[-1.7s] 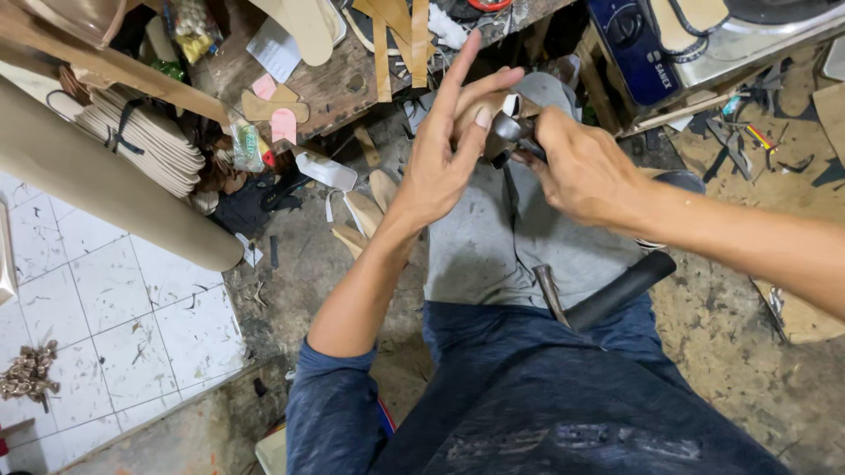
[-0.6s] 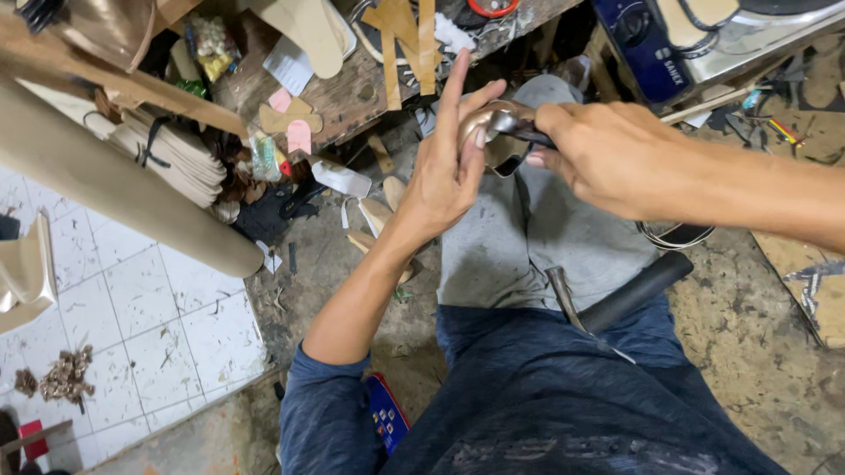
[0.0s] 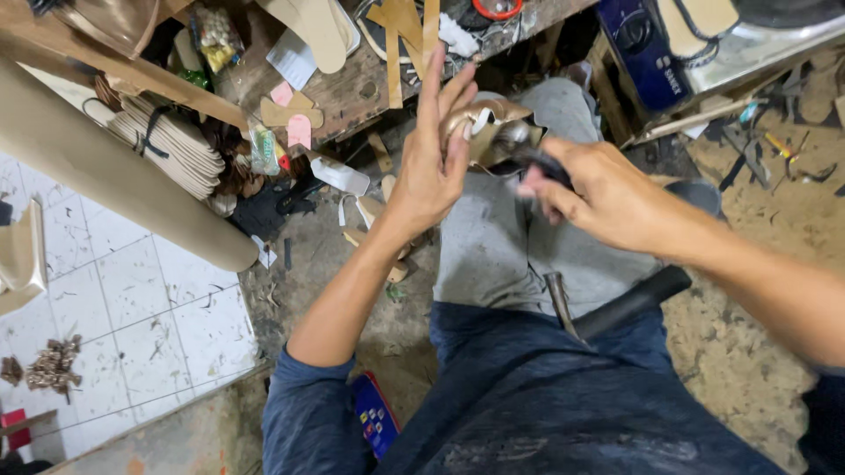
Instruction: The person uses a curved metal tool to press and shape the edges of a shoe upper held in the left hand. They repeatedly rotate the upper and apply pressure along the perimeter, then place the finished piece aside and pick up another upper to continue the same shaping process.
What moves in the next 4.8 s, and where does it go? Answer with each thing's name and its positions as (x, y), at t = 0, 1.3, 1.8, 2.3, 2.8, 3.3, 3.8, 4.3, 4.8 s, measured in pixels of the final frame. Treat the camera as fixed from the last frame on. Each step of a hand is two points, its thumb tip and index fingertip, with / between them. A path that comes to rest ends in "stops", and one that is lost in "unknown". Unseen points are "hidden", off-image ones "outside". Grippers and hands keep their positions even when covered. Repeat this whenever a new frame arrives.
bronze shoe on wooden last: (486, 129) (477, 141) (472, 137) (470, 140) (478, 140) (475, 143) (475, 147) (484, 144) (482, 136)
black-handled metal pincers: (539, 158) (511, 155) (500, 159) (496, 167) (499, 171) (526, 169) (512, 127) (513, 186) (498, 180)
left hand: (461, 133)/(434, 56) (461, 153)/(419, 83) (454, 148)/(431, 75) (456, 147)/(439, 80) (465, 150)/(454, 94) (466, 149)/(448, 89) (469, 158)/(460, 96) (469, 165)/(455, 103) (462, 156)/(449, 100)
right hand: (537, 191)/(535, 182) (527, 189)/(531, 154) (546, 179)/(531, 153) (515, 183)/(511, 161) (504, 186)/(513, 159) (498, 196)/(511, 169) (499, 155)/(514, 132) (516, 226)/(493, 214) (521, 193)/(516, 176)

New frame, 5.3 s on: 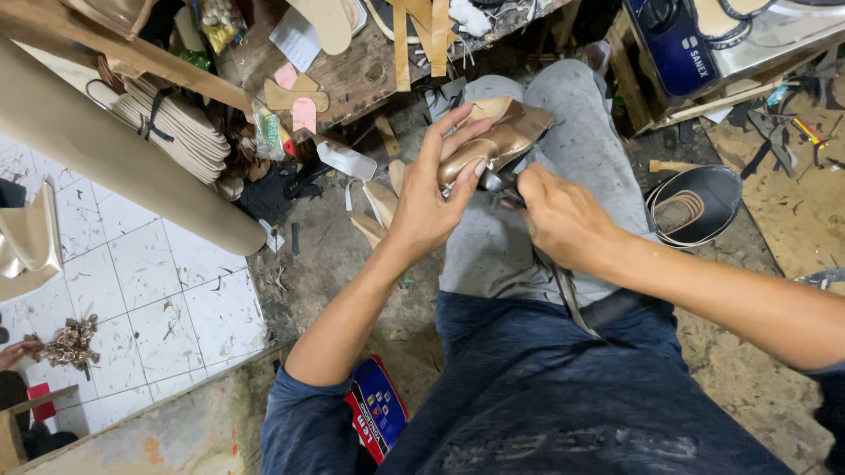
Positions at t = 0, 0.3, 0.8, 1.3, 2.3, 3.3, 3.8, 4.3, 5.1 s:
bronze shoe on wooden last: (499, 137) (500, 138) (493, 143) (485, 139) (520, 151) (518, 152) (516, 156) (513, 156) (505, 154)
black-handled metal pincers: (512, 190) (518, 187) (509, 190) (525, 303) (518, 291) stops
curved-head hammer with black handle: (607, 310) (607, 310) (607, 310) (607, 310) (729, 188) (583, 111) (584, 106) (578, 144) (589, 108)
left hand: (478, 166)/(467, 106) (476, 168)/(466, 113) (466, 178)/(467, 139) (460, 154)/(459, 111) (489, 40)/(536, 76) (475, 43)/(524, 69) (473, 45)/(530, 75) (474, 48)/(529, 76) (458, 58)/(513, 86)
right hand: (527, 201)/(526, 182) (511, 209)/(521, 196) (502, 213)/(511, 206) (560, 316)/(540, 282) (639, 203)/(646, 158) (559, 109)/(567, 111) (541, 124)/(546, 115) (544, 172)/(556, 172) (581, 125)/(570, 154)

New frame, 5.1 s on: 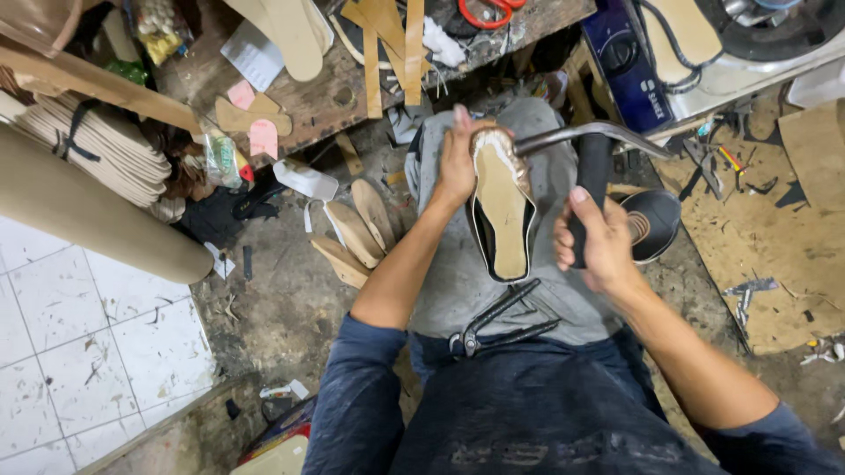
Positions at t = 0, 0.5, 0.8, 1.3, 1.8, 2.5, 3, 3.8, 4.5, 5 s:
bronze shoe on wooden last: (502, 205) (501, 205) (501, 204) (505, 203) (508, 215) (515, 231) (564, 230) (597, 198) (580, 170) (539, 173)
curved-head hammer with black handle: (591, 172) (585, 146) (592, 122) (614, 204) (567, 207) (597, 335) (655, 331) stops
left hand: (457, 112)/(508, 138) (451, 111)/(505, 137) (454, 111)/(507, 134) (461, 102)/(513, 116) (469, 108)/(523, 131) (495, 146)/(531, 162) (488, 97)/(561, 95) (548, 83)/(569, 49) (518, 168)/(536, 118) (517, 227)/(509, 167)
right hand: (586, 189)/(572, 213) (570, 172)/(567, 193) (566, 150)/(572, 172) (554, 207)/(551, 168) (550, 222)/(555, 196) (609, 320)/(611, 304) (620, 280)/(580, 226) (630, 268)/(617, 224) (573, 257)/(628, 214) (535, 273)/(575, 230)

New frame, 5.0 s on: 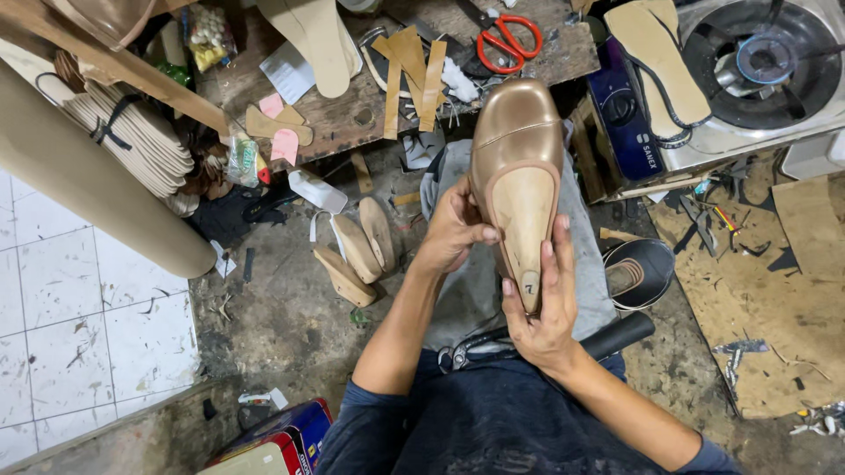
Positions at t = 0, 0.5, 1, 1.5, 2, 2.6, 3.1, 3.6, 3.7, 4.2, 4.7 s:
bronze shoe on wooden last: (520, 187) (521, 184) (519, 194) (514, 220) (509, 223) (500, 231) (507, 249) (511, 244) (512, 250) (509, 242) (504, 249)
black-handled metal pincers: (478, 351) (478, 351) (478, 351) (478, 351) (478, 351) (478, 351) (464, 362) (542, 297) (552, 293) (541, 256) (522, 363)
curved-head hammer with black handle: (610, 339) (610, 339) (610, 339) (610, 339) (610, 339) (589, 350) (589, 388) stops
left hand: (497, 235)/(497, 182) (493, 225)/(493, 205) (483, 206)/(496, 209) (523, 223)/(511, 148) (520, 215)/(506, 153) (514, 217)/(500, 160) (522, 231)/(509, 176) (520, 239)/(517, 185) (520, 248)/(522, 193) (517, 247)/(524, 195) (501, 227)/(503, 189)
right hand: (509, 278)/(546, 238) (503, 276)/(546, 233) (521, 311)/(523, 301) (512, 204)/(518, 149) (524, 199)/(531, 154) (548, 358)/(552, 350) (482, 395)/(476, 371) (533, 311)/(538, 308) (548, 307)/(537, 293) (528, 267)/(536, 272) (516, 296)/(517, 266)

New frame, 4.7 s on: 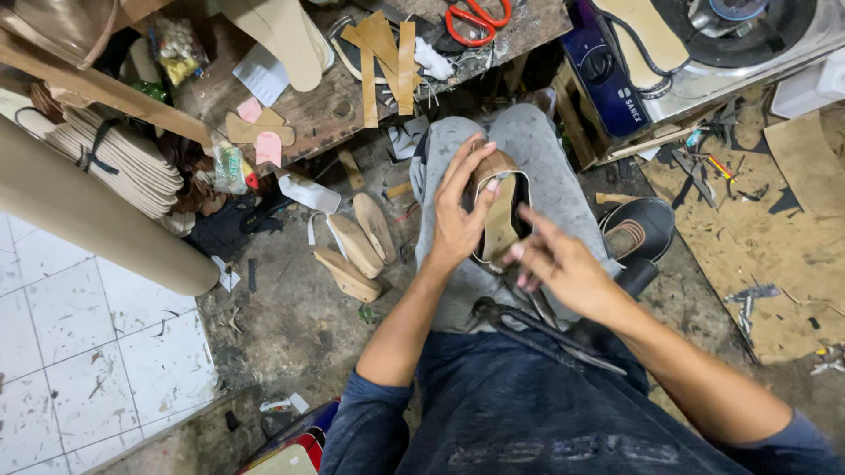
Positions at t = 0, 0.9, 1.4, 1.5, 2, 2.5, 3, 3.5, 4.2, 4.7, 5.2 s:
bronze shoe on wooden last: (499, 208) (497, 212) (504, 207) (504, 205) (517, 182) (515, 129) (511, 130) (514, 150) (501, 186) (492, 140) (491, 78)
black-handled metal pincers: (526, 329) (526, 329) (526, 329) (526, 329) (526, 329) (526, 329) (526, 329) (526, 329) (526, 329) (526, 329) (507, 305)
left hand: (493, 187)/(490, 147) (477, 185)/(482, 145) (512, 219)/(493, 155) (514, 214)/(495, 153) (520, 207)/(518, 150) (509, 155)/(504, 83) (510, 148)/(501, 87) (514, 160)/(497, 101) (515, 211)/(456, 134) (501, 169)/(492, 114) (502, 92)/(484, 7)
right hand: (518, 257)/(516, 228) (513, 228)/(522, 237) (518, 196)/(525, 213) (517, 194)/(528, 207) (522, 190)/(530, 149) (524, 149)/(534, 109) (519, 152)/(530, 108) (528, 167)/(551, 117) (514, 216)/(531, 189) (509, 229)/(538, 198) (517, 327)/(522, 309)

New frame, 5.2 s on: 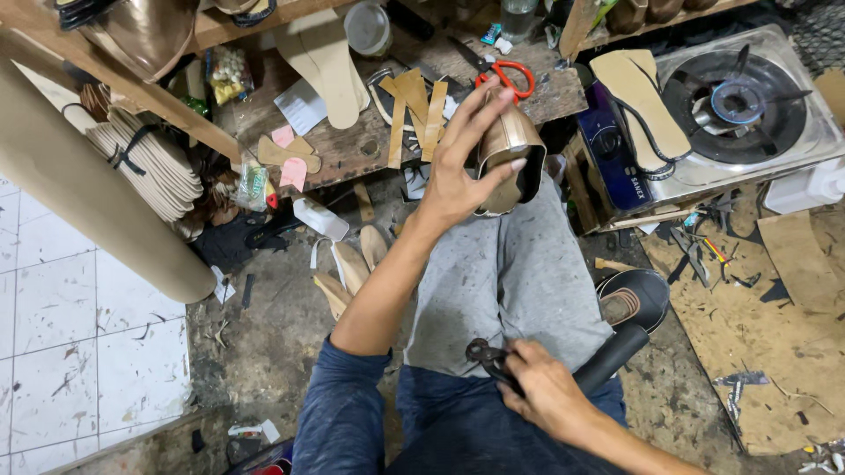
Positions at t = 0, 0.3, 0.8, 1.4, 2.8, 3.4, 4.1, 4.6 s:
bronze shoe on wooden last: (510, 156) (517, 159) (515, 149) (513, 147) (483, 172) (505, 222) (507, 202) (518, 198)
black-handled metal pincers: (499, 365) (539, 301) (548, 189) (508, 366) (508, 366) (508, 366) (505, 342) (556, 247)
left hand: (518, 169)/(511, 98) (525, 175)/(522, 112) (508, 169)/(524, 108) (515, 155)/(512, 96) (466, 157)/(418, 109) (516, 239)/(484, 180) (463, 226)/(459, 197) (475, 218)/(490, 184)
right hand: (506, 388)/(512, 371) (533, 315)/(524, 306) (518, 202)/(530, 200) (493, 320)/(486, 310) (512, 201)/(532, 165) (514, 233)/(523, 197) (492, 344)/(495, 325) (549, 248)/(527, 235)

